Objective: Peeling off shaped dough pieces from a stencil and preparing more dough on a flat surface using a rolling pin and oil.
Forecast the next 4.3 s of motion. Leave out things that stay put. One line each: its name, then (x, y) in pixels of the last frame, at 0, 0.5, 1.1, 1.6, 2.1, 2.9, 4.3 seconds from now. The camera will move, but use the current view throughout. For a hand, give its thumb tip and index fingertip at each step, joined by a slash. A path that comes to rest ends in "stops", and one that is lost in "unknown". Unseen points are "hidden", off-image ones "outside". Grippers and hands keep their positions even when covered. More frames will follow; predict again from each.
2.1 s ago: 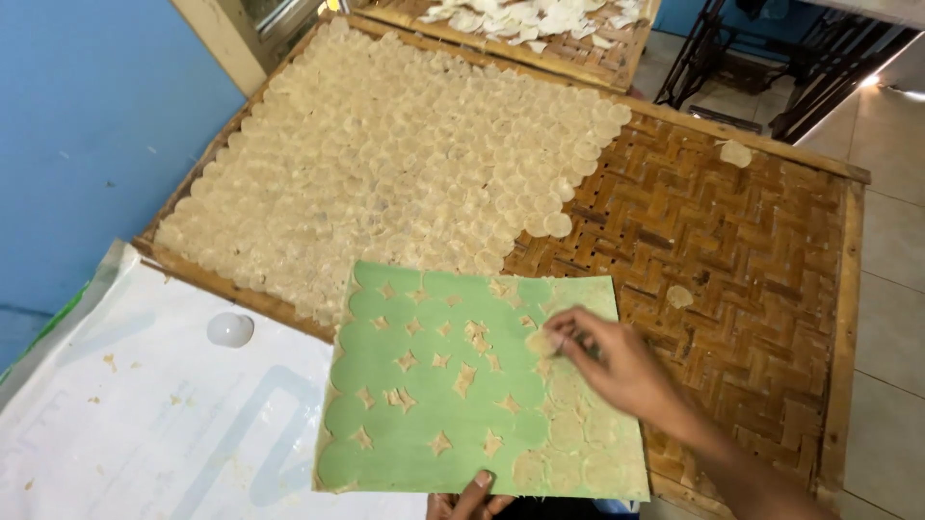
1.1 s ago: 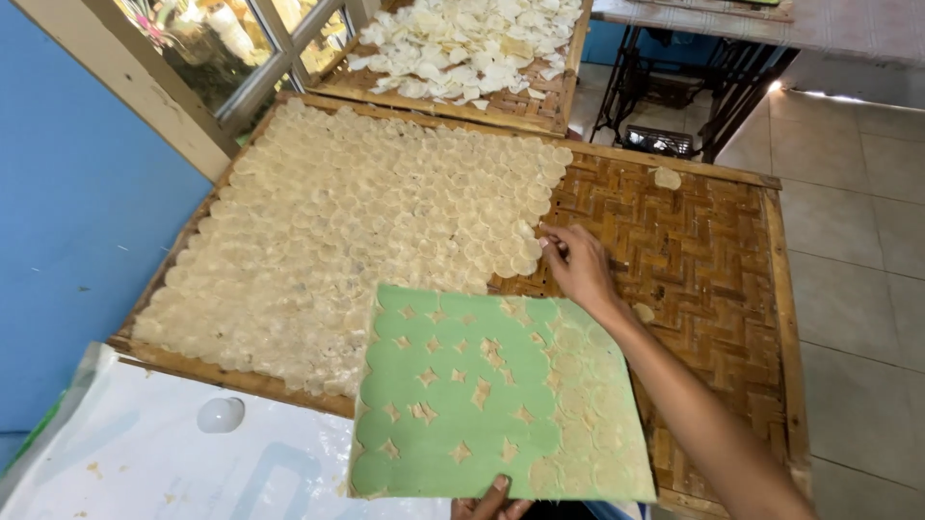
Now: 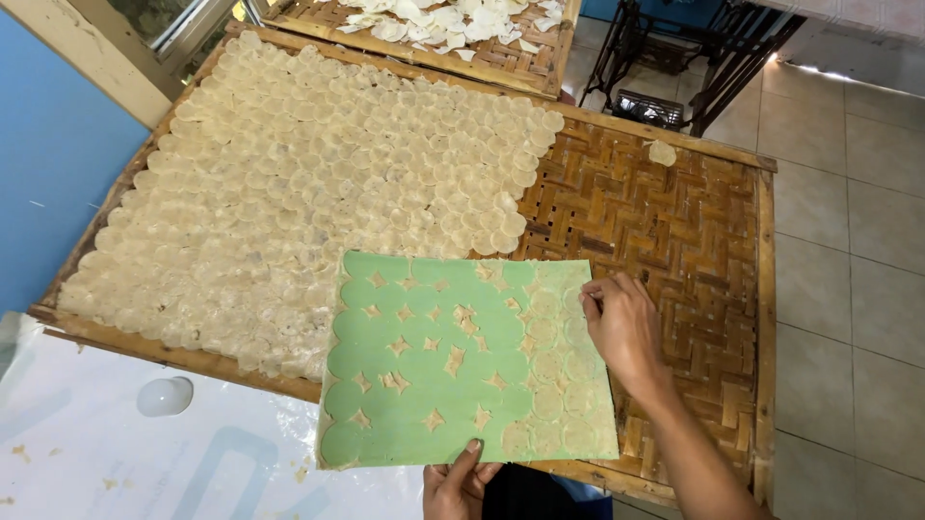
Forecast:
thin round dough piece: (575, 286) (582, 294) (530, 271) (506, 221) stops
thin round dough piece: hidden hidden hidden hidden (548, 299) (555, 298) (527, 192)
right hand: (593, 301)/(593, 290) (594, 300)/(600, 275) (542, 255)/(537, 248) (527, 206)/(523, 191) (557, 268)/(553, 252) (560, 299)/(562, 293) (533, 192)/(535, 184)

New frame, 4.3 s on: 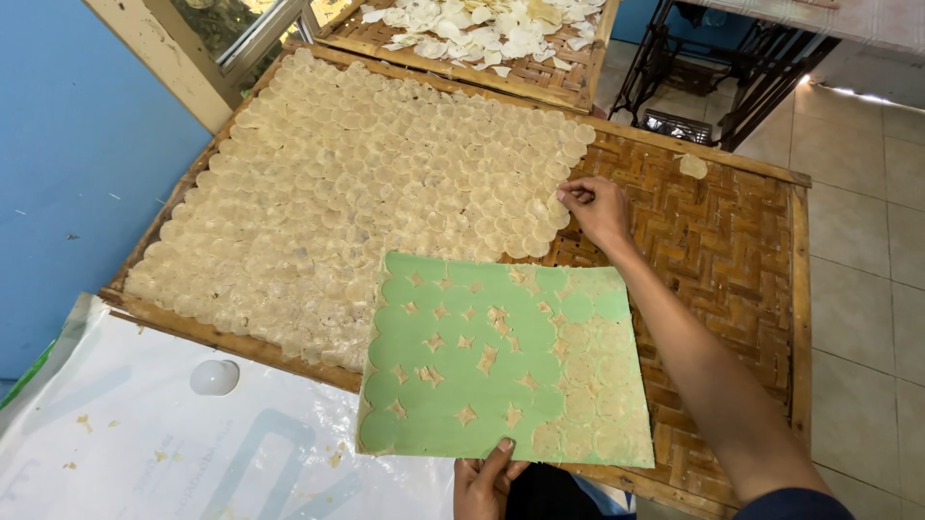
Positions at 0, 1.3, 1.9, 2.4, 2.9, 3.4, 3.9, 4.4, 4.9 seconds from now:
thin round dough piece: (556, 196) (564, 179) (564, 179) (564, 179) hidden hidden hidden hidden hidden
thin round dough piece: (610, 305) (619, 326) (621, 332) (585, 225) (581, 182) stops
thin round dough piece: hidden hidden hidden hidden (582, 332) (582, 332) (585, 328) (583, 327) (589, 304)
left hand: (506, 447)/(495, 417) (505, 442)/(507, 432) (505, 442)/(509, 430) (509, 442)/(508, 420) stops
right hand: (561, 197)/(564, 190) (622, 331)/(624, 323) (628, 335)/(628, 333) (597, 219)/(593, 214) (591, 177)/(588, 169) (589, 220)/(589, 185) (587, 329)/(584, 319) (586, 332)/(588, 318) (608, 305)/(600, 295)

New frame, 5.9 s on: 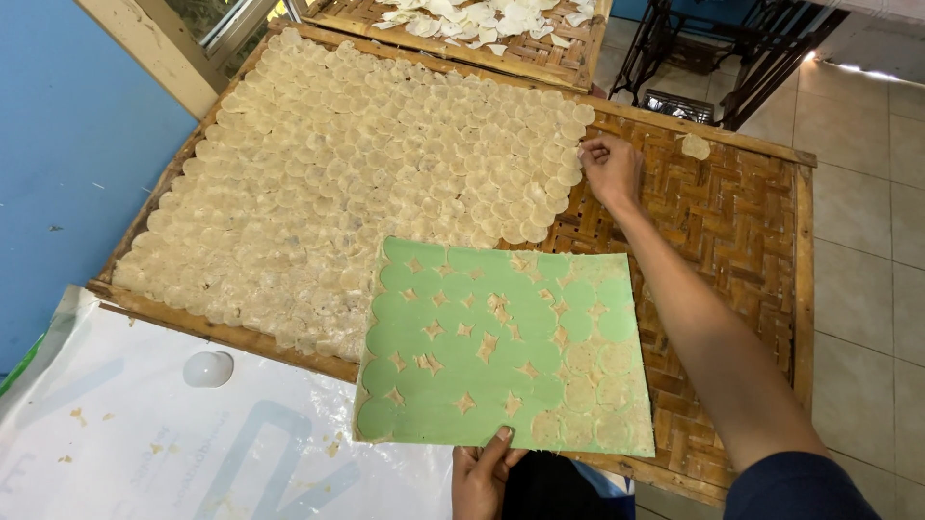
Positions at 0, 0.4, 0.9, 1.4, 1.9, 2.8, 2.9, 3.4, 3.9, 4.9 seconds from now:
green stencil sheet: (504, 347) (503, 347) (496, 348) (502, 349) (506, 347) (504, 350) (503, 351) (481, 348) stops
thin round dough piece: (578, 354) (578, 354) (579, 358) (586, 358) (594, 292) (583, 140) stops
thin round dough piece: hidden hidden hidden hidden hidden hidden (603, 353) (603, 353) (599, 344) (591, 182)
right hand: (585, 155)/(584, 147) (583, 250)/(582, 242) (586, 361)/(585, 348) (593, 360)/(590, 342) (612, 281)/(601, 277) (593, 141)/(590, 136) (593, 145)/(593, 130) (598, 271)/(586, 253) (601, 342)/(600, 332) (603, 181)/(601, 173)

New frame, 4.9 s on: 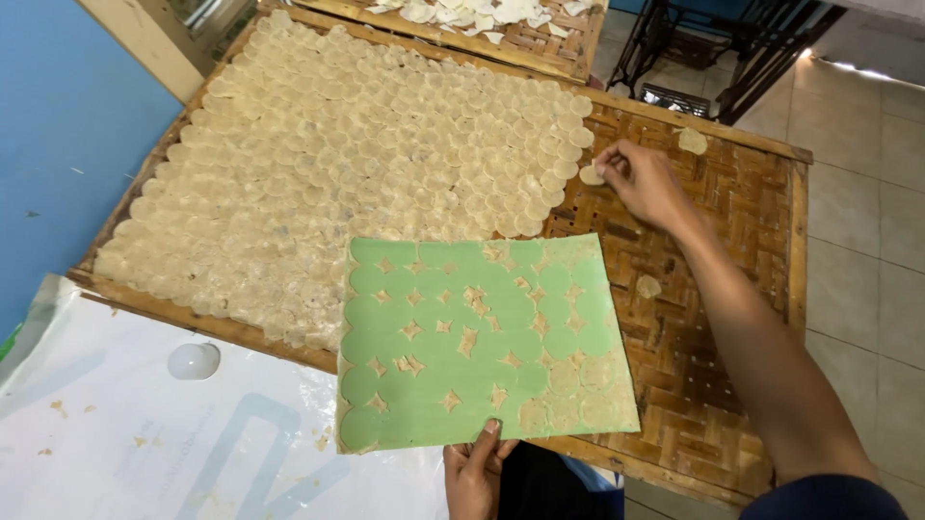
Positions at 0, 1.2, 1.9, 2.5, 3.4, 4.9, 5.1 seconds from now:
thin round dough piece: (591, 175) (598, 121) (598, 121) (598, 121) (598, 121) hidden hidden
thin round dough piece: (564, 380) (564, 380) (569, 378) (568, 374) (593, 364) (604, 120) (603, 116)
left hand: (491, 427)/(491, 412) (492, 430)/(492, 412) (492, 425)/(498, 445) (495, 421)/(502, 438) (491, 424)/(490, 425) (497, 435)/(502, 419) (499, 438)/(501, 418)
right hand: (602, 173)/(601, 166) (602, 193)/(593, 174) (576, 372)/(576, 362) (576, 373)/(574, 368) (602, 362)/(570, 325) (617, 120)/(617, 115) (619, 117)/(618, 109)

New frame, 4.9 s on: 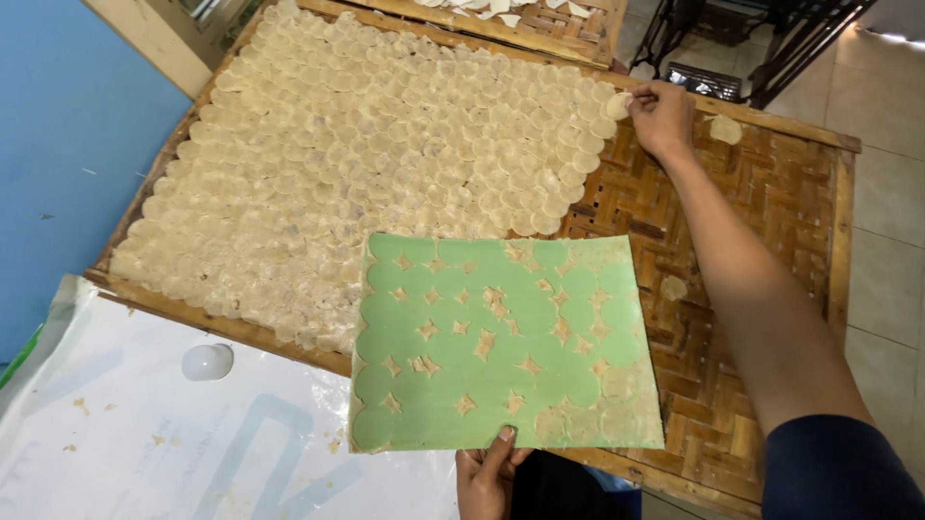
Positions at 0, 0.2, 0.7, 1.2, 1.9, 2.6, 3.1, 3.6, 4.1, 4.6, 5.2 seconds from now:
green stencil sheet: (503, 342) (504, 345) (492, 339) (464, 338) (469, 338) (476, 341) (479, 344) (475, 343) (469, 338) (473, 335) (477, 337)
thin round dough piece: hidden hidden (613, 372) (595, 348) (603, 355) (634, 115) (640, 103) (653, 102) stops
thin round dough piece: hidden hidden hidden hidden hidden hidden (611, 397) (611, 397) (608, 388) (613, 388) (626, 343)
left hand: (505, 435)/(510, 419) (507, 439)/(509, 418) (500, 431)/(498, 412) (497, 423)/(507, 427) (500, 424)/(502, 405) (499, 428)/(493, 403) (502, 431)/(499, 409) (499, 427)/(502, 407) (503, 423)/(514, 425) (502, 418)/(513, 421) (501, 422)/(512, 417)
right hand: (633, 105)/(632, 99) (635, 102)/(633, 93) (624, 127)/(626, 107) (614, 350)/(594, 330) (610, 351)/(608, 344) (650, 111)/(649, 108) (657, 105)/(651, 90) (646, 174)/(643, 156) (621, 396)/(608, 375) (620, 394)/(620, 388) (639, 334)/(628, 334)

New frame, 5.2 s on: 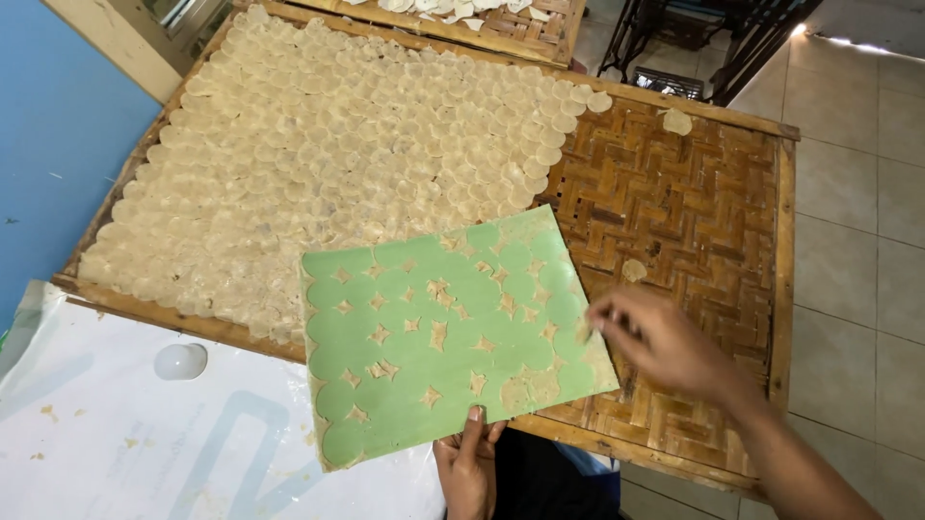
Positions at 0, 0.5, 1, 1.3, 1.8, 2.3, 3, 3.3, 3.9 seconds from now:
thin round dough piece: (585, 329) (584, 135) (580, 113) (587, 113) (587, 113) (587, 113) (587, 113) (587, 113) hidden
thin round dough piece: hidden (545, 390) (545, 390) (545, 390) (540, 387) (546, 387) (559, 360) (572, 239) (597, 119)
left hand: (474, 414)/(486, 409) (477, 420)/(471, 396) (474, 420)/(467, 396) (474, 416)/(479, 400) (475, 415)/(480, 403) (476, 415)/(478, 398) (475, 417)/(485, 408) stops
right hand: (599, 321)/(589, 322) (596, 132)/(593, 127) (594, 116)/(590, 101) (578, 204)/(575, 191) (551, 391)/(540, 373) (556, 393)/(555, 381) (568, 361)/(559, 353) (580, 241)/(574, 232) (591, 131)/(591, 118)

